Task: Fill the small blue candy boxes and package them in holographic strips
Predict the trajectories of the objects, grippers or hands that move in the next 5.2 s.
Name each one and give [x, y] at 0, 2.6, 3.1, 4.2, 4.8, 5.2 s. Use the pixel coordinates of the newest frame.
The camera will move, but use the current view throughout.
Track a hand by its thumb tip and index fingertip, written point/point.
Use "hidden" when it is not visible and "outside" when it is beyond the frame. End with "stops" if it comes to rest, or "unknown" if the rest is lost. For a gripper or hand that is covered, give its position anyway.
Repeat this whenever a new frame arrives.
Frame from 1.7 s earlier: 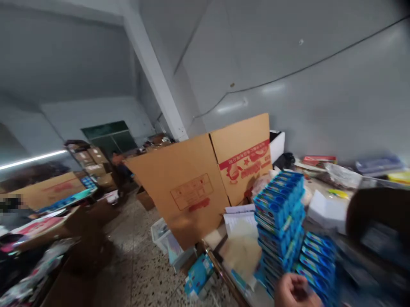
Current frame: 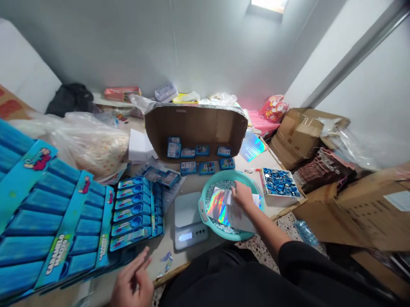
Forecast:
holographic sticker sheet: [232, 210] outside [148, 281] [238, 213] stops
small sticker strip: hidden hidden hidden [136, 221] [133, 224] [127, 226]

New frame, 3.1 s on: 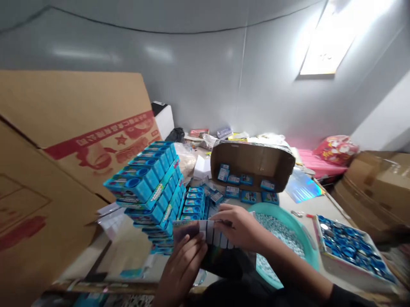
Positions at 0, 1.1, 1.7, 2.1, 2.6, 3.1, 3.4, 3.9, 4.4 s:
holographic sticker sheet: [215, 241] [281, 243] [281, 243] [281, 243] [281, 253] [274, 240] [272, 245] [265, 246] [255, 247]
small sticker strip: hidden [200, 214] [195, 217] [192, 217] hidden hidden hidden hidden hidden
left hand: [194, 259]/[208, 249] [194, 211]/[190, 211] [188, 216]/[192, 212] [192, 240]/[199, 236] [215, 251]/[221, 254] [233, 217]/[241, 212] [228, 222]/[234, 217] [219, 224]/[224, 222] [223, 225]/[229, 219]
right hand: [215, 224]/[210, 229] [204, 215]/[209, 214] [196, 215]/[207, 218] [244, 216]/[247, 220] [291, 240]/[285, 236] [267, 226]/[254, 220] [263, 230]/[251, 227] [254, 229]/[241, 229] unknown

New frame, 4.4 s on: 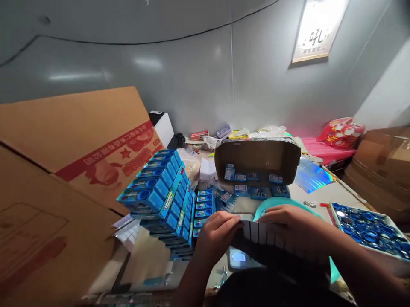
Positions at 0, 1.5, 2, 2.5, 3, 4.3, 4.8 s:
holographic sticker sheet: [275, 245] [266, 236] [260, 235] [257, 235] [257, 235] [260, 242] [263, 241]
left hand: [239, 225]/[244, 219] [231, 226]/[240, 218] [229, 228]/[229, 215] [221, 232]/[229, 221] [228, 227]/[230, 220] [232, 223]/[229, 237] [240, 237]/[243, 229]

